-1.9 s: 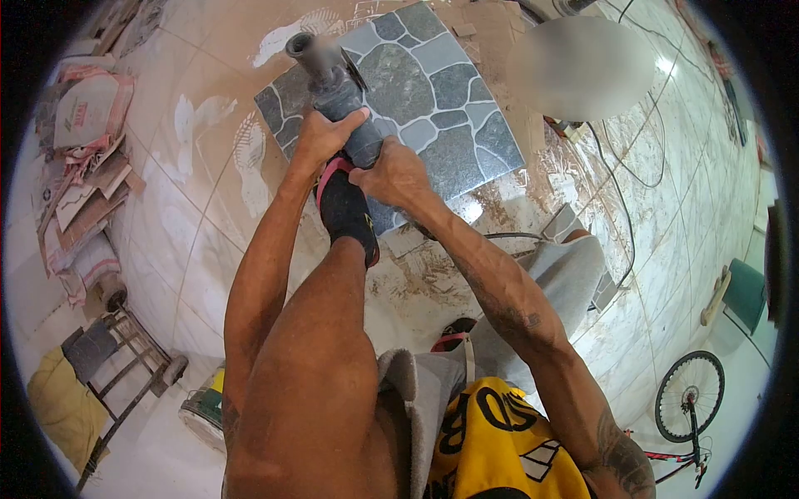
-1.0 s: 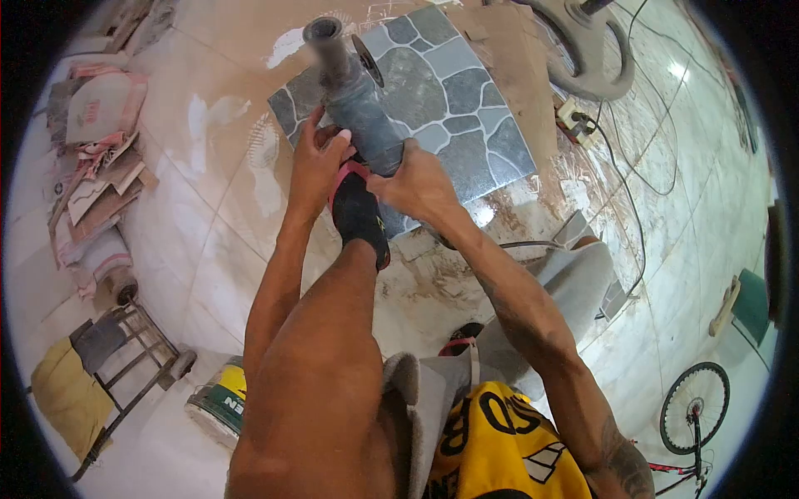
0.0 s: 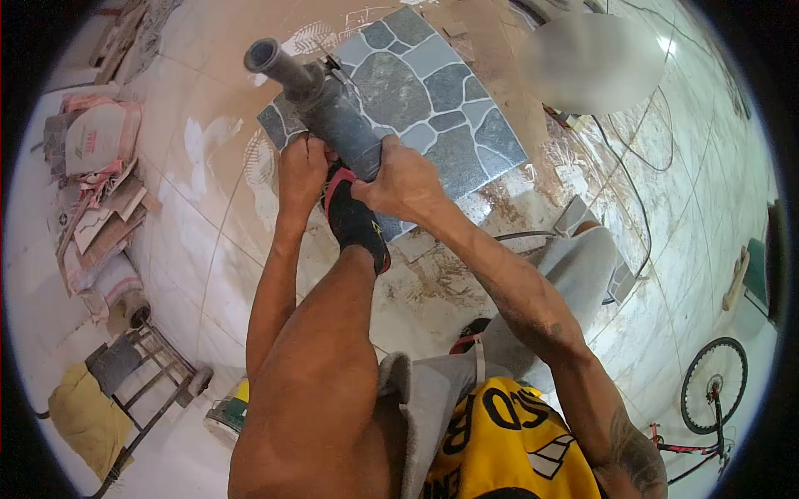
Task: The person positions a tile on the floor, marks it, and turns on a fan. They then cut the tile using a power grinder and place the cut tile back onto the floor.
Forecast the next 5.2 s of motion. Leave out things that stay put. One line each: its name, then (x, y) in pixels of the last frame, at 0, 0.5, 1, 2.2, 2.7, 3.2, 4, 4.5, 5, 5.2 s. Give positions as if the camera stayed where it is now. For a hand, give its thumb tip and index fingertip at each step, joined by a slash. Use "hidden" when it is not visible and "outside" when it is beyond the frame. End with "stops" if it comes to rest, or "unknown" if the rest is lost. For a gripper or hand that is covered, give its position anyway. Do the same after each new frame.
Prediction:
gray angle grinder: (332, 112) (337, 118) (340, 119) (341, 120) (342, 123) (346, 127) (349, 133) (351, 137) (357, 141) (358, 143)
left hand: (317, 140)/(322, 148) (371, 129)/(365, 148) (372, 133)/(367, 153) (372, 134)/(367, 153) (375, 138)/(369, 158) (380, 142)/(373, 160) (383, 150)/(375, 167) (387, 154)/(379, 173) (390, 160)/(383, 174) (391, 163)/(383, 177)
right hand: (361, 185)/(391, 158) (363, 194)/(390, 165) (366, 190)/(392, 168) (365, 192)/(392, 169) (368, 196)/(395, 172) (371, 202)/(399, 177) (374, 208)/(404, 184) (379, 213)/(407, 187) (380, 217)/(411, 195) (382, 221)/(411, 195)

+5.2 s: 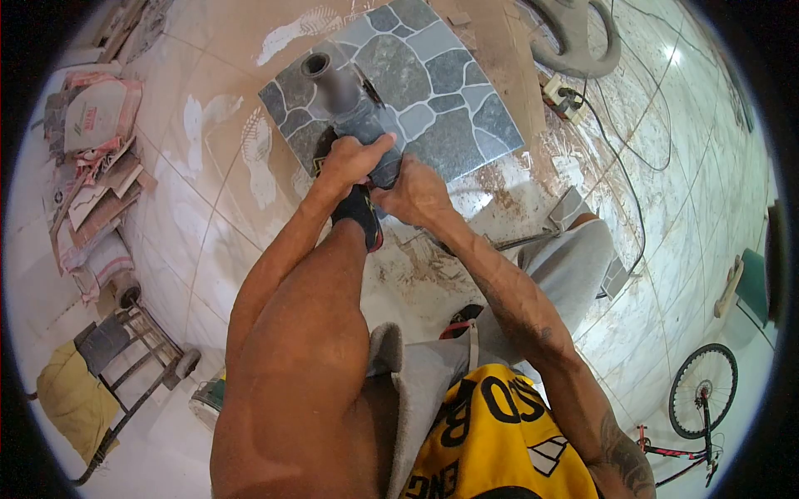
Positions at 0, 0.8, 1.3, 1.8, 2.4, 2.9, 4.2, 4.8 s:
gray angle grinder: (357, 119) (350, 116) (252, 153) (327, 91) (334, 125) (371, 135) (376, 144) (374, 143)
left hand: (389, 139)/(381, 154) (389, 134)/(378, 154) (321, 163)/(312, 182) (359, 105)/(327, 111) (358, 134)/(336, 124) (386, 150)/(364, 132) (376, 180)/(377, 159) (374, 171)/(370, 152)
right hand: (377, 194)/(408, 172) (377, 201)/(405, 170) (325, 258)/(356, 208) (354, 178)/(383, 144) (364, 190)/(387, 162) (393, 201)/(416, 178) stops

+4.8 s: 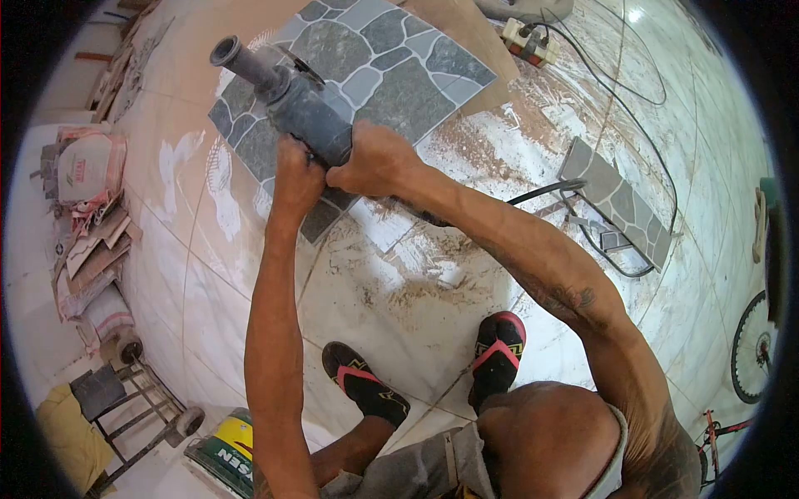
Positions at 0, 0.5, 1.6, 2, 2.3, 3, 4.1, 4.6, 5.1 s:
gray angle grinder: (303, 112) (305, 112) (308, 116) (309, 118) (311, 119) (316, 125) (324, 133) (328, 137) (331, 139)
left hand: (316, 152)/(308, 131) (311, 155)/(302, 137) (311, 167)/(306, 148) (317, 170)/(309, 149) (318, 168)/(309, 150) (324, 170)/(315, 155) (341, 178)/(323, 161) (339, 188)/(331, 169) (341, 190)/(333, 172)
right hand: (336, 175)/(361, 146) (337, 173)/(359, 150) (338, 182)/(365, 155) (341, 184)/(367, 155) (345, 188)/(373, 164) (350, 194)/(378, 164) (363, 206)/(389, 179) (370, 211)/(395, 181) (375, 214)/(398, 186)

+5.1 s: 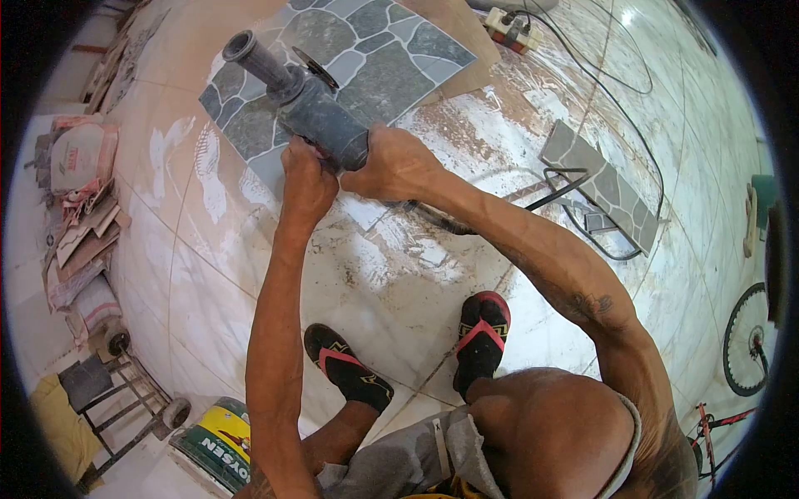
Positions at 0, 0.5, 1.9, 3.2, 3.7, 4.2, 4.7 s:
gray angle grinder: (313, 114) (318, 117) (326, 125) (337, 133) (340, 137) (344, 140) (347, 145)
left hand: (322, 164)/(315, 146) (326, 164)/(317, 153) (331, 180)/(324, 160) (327, 184)/(329, 174) (325, 192)/(328, 172) (332, 183)/(329, 171) (327, 192)/(331, 175)
right hand: (352, 182)/(377, 157) (355, 185)/(379, 162) (363, 195)/(392, 168) (376, 207)/(405, 178) (382, 212)/(407, 184) (384, 217)/(411, 187) (390, 221)/(416, 192)

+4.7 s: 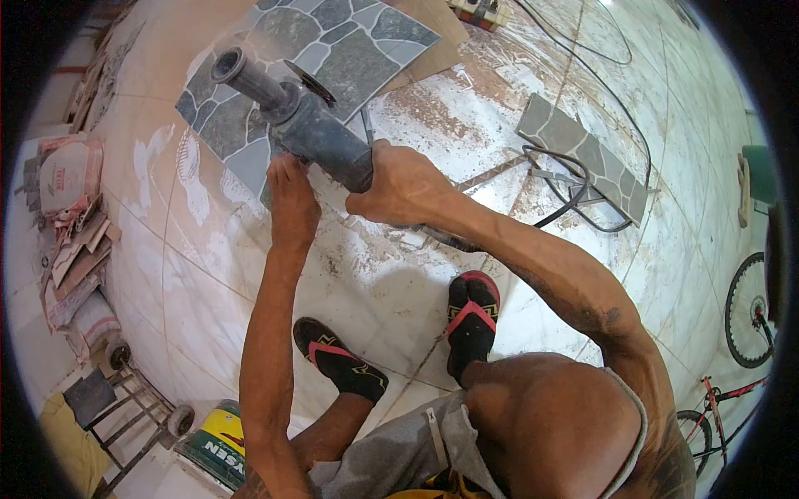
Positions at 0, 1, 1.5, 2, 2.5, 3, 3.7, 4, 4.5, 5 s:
gray angle grinder: (311, 132) (319, 137) (325, 140) (330, 143) (335, 148) (340, 151) (347, 156) (351, 160) (359, 162) (282, 119)
left hand: (300, 182)/(301, 165) (298, 190)/(293, 157) (298, 191)/(298, 163) (297, 195)/(300, 165) (301, 195)/(305, 169) (303, 201)/(306, 170) (309, 211)/(314, 173) (311, 212)/(316, 175) (310, 202)/(292, 173) (271, 157)/(235, 129)
right hand: (358, 203)/(385, 172) (367, 211)/(396, 177) (373, 215)/(401, 182) (379, 220)/(406, 186) (385, 221)/(412, 191) (389, 225)/(416, 192) (396, 232)/(423, 202) (402, 233)/(426, 203) (412, 243)/(437, 214) (335, 182)/(364, 148)

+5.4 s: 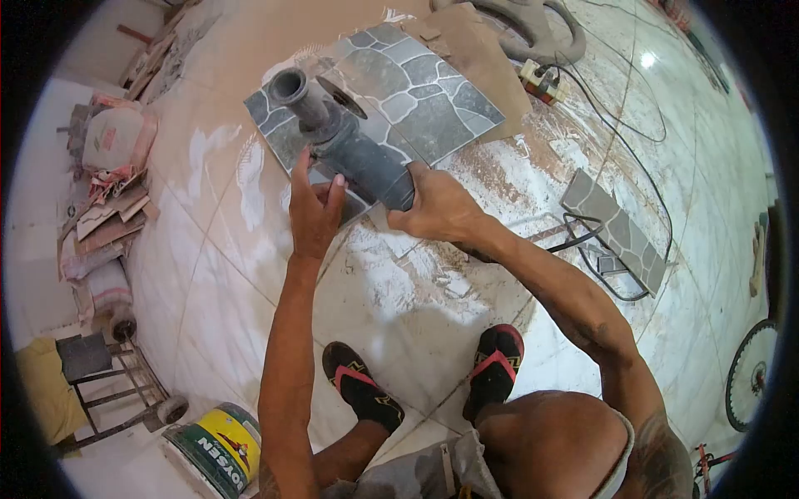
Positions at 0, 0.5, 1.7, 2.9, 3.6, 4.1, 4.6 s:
gray angle grinder: (350, 150) (325, 143) (337, 122) (303, 56) stops
left hand: (338, 177)/(306, 149) (317, 168)/(289, 149) (319, 140)/(293, 134) (299, 97)/(286, 94) (297, 81)/(286, 69) (299, 83)/(286, 71) (302, 86)/(290, 72)
right hand: (392, 217)/(416, 186) (373, 197)/(388, 165) (362, 176)/(385, 157) (309, 95)/(331, 89) stops

